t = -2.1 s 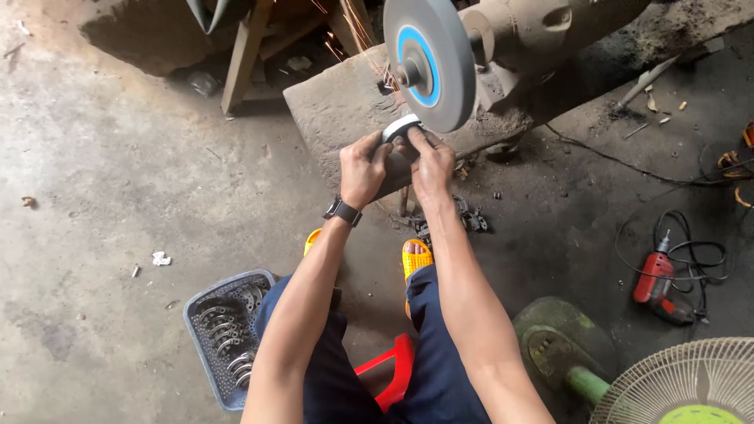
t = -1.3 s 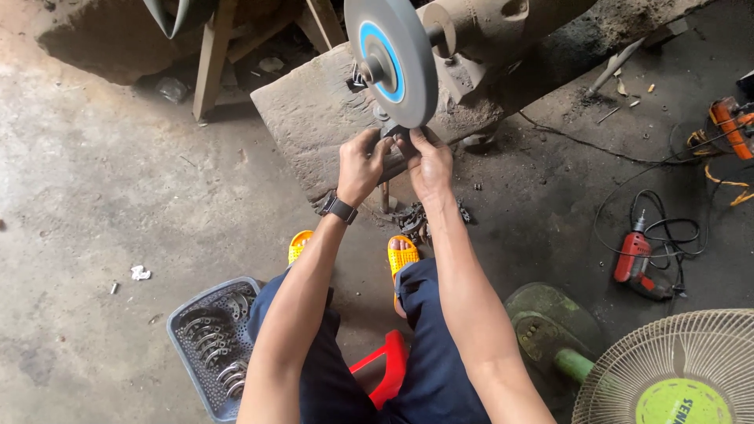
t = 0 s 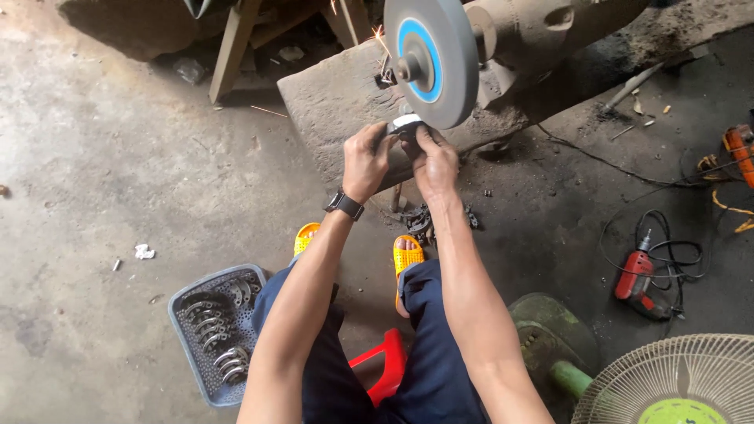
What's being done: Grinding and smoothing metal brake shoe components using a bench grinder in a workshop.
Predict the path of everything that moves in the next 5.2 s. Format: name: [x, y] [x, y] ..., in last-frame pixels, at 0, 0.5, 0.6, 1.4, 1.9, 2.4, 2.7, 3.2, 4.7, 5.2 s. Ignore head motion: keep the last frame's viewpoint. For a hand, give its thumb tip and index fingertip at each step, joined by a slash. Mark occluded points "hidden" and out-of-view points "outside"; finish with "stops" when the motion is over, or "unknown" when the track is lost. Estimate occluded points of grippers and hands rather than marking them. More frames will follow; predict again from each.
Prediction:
curved metal brake shoe: [404, 124] [420, 126] [428, 126] [420, 125] [423, 126] [422, 126] [421, 125] [430, 130] [415, 129] [412, 124]
left hand: [395, 135]/[391, 128] [416, 132]/[412, 135] [425, 129]/[421, 133] [417, 130]/[415, 126] [420, 130]/[417, 126] [418, 132]/[415, 127] [418, 131]/[414, 125] [428, 129]/[425, 127] [407, 145]/[404, 137] [403, 139]/[400, 138]
right hand: [420, 126]/[419, 124] [440, 125]/[441, 124] [448, 121]/[451, 122] [440, 121]/[444, 116] [446, 121]/[446, 119] [442, 120]/[444, 118] [441, 120]/[442, 118] [452, 120]/[453, 120] [430, 129]/[427, 130] [427, 123]/[425, 128]

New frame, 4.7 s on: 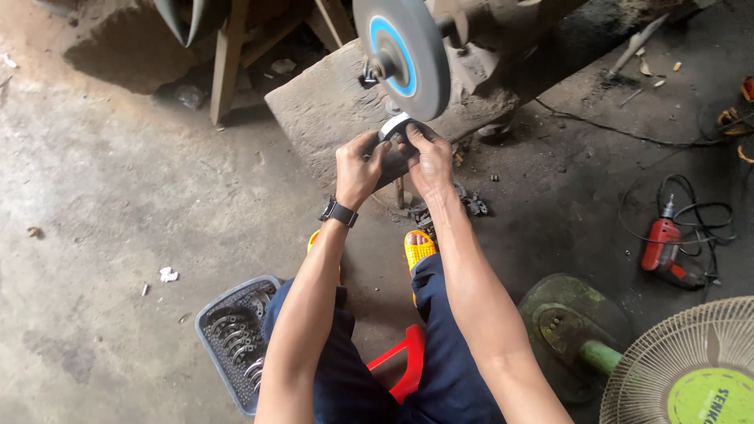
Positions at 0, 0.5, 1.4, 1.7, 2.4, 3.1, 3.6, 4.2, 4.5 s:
curved metal brake shoe: [395, 125] [391, 121] [397, 125] [381, 119] [382, 125] [383, 120] [374, 123] [432, 130] [427, 130]
left hand: [388, 142]/[385, 135] [383, 137]/[380, 136] [392, 143]/[390, 137] [372, 141]/[372, 136] [367, 146]/[367, 133] [373, 140]/[372, 131] [363, 143]/[361, 133] [418, 135]/[417, 141] [414, 132]/[414, 133]
right hand: [409, 123]/[407, 125] [406, 118]/[405, 122] [414, 121]/[412, 125] [393, 118]/[393, 122] [394, 126]/[392, 126] [395, 119]/[393, 122] [387, 123]/[385, 126] [443, 133]/[442, 137] [438, 130]/[436, 133]

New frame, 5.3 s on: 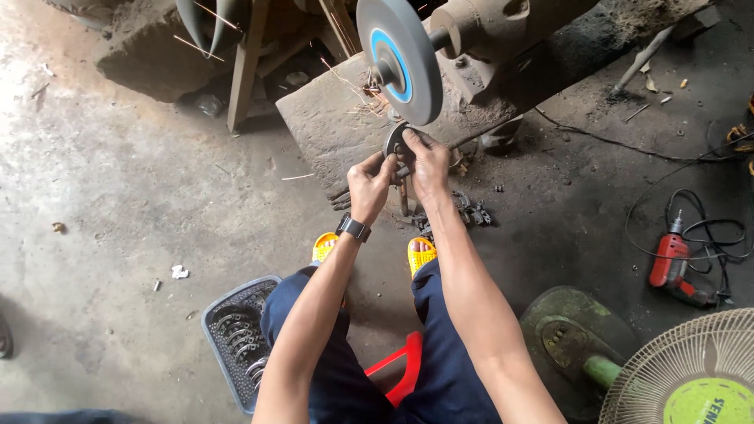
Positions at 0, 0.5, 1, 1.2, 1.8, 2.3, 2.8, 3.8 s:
curved metal brake shoe: [396, 139] [407, 134] [405, 127] [402, 130] [398, 155] [386, 281] [357, 335] [226, 319]
left hand: [395, 157]/[398, 152] [392, 144]/[387, 135] [398, 132]/[395, 124] [390, 141]/[387, 131] [392, 180]/[385, 162] [395, 323]/[390, 297] [358, 375]/[351, 354] [240, 329]/[232, 324]
right hand: [407, 129]/[408, 130] [417, 137]/[419, 133] [423, 130]/[426, 127] [415, 132]/[417, 127] [407, 150]/[406, 146] [395, 264]/[394, 264] [366, 305]/[366, 305] [381, 254]/[380, 247]

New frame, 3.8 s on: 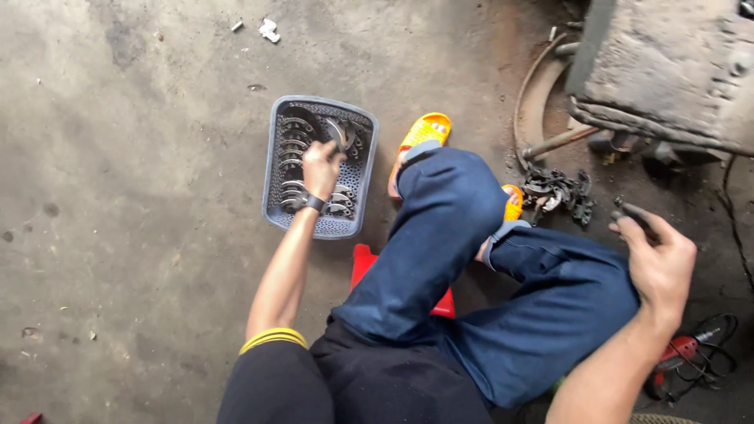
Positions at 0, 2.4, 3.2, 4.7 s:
left hand: [342, 154]/[339, 144] [432, 184]/[426, 199] outside outside
right hand: [621, 218]/[622, 208] [557, 231]/[564, 232] outside outside

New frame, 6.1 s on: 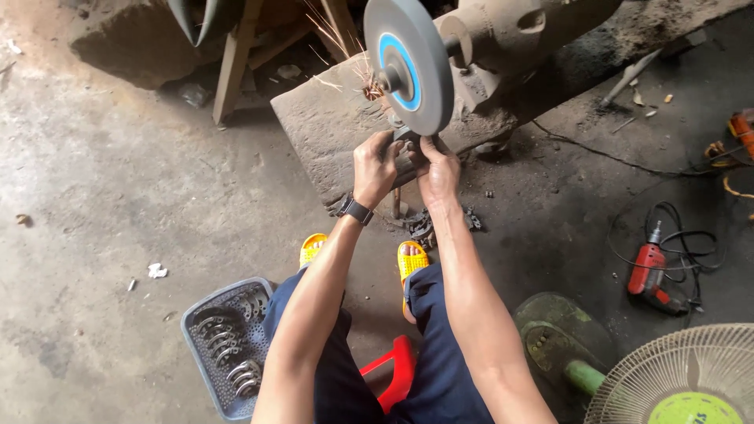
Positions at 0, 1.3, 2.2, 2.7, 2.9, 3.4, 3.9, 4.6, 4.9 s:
curved metal brake shoe: [405, 134] [396, 134] [410, 135] [400, 134] [387, 134] [400, 140] [404, 139] [393, 136] [408, 134]
left hand: [401, 140]/[398, 138] [391, 143]/[389, 142] [405, 138]/[402, 142] [395, 142]/[391, 147] [378, 145]/[376, 149] [394, 156]/[393, 152] [399, 152]/[399, 153] [385, 154]/[386, 154] [402, 143]/[401, 142]
right hand: [424, 133]/[424, 131] [413, 131]/[415, 131] [429, 136]/[431, 136] [415, 133]/[420, 132] [396, 127]/[400, 125] [412, 133]/[410, 131] [419, 133]/[417, 135] [405, 136]/[405, 138] [425, 132]/[427, 132]

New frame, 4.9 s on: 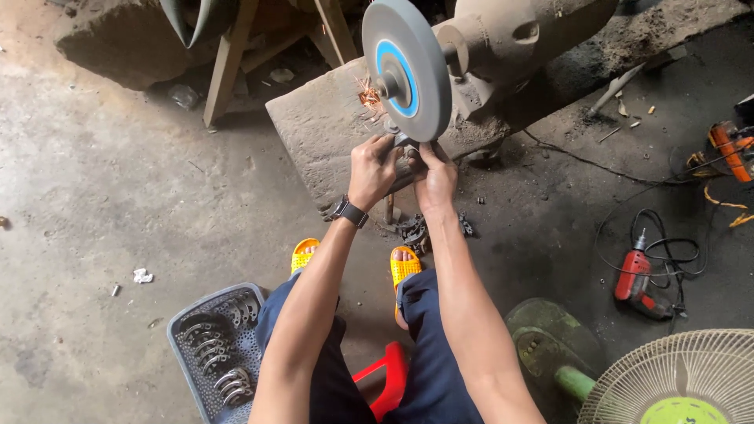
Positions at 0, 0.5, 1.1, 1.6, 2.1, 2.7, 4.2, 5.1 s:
curved metal brake shoe: [405, 140] [377, 144] [388, 139] [386, 137] [383, 135] [393, 141] stops
left hand: [399, 149]/[398, 148] [364, 160]/[362, 149] [382, 160]/[381, 154] [377, 157]/[376, 150] [372, 154]/[371, 146] [386, 161]/[384, 153] [386, 162]/[385, 148] [381, 158]/[381, 153]
right hand: [421, 139]/[423, 138] [385, 146]/[384, 143] [400, 136]/[399, 141] [398, 138]/[396, 139] [395, 137]/[393, 136] [410, 139]/[408, 143] [409, 142]/[407, 143] [404, 140]/[401, 144]

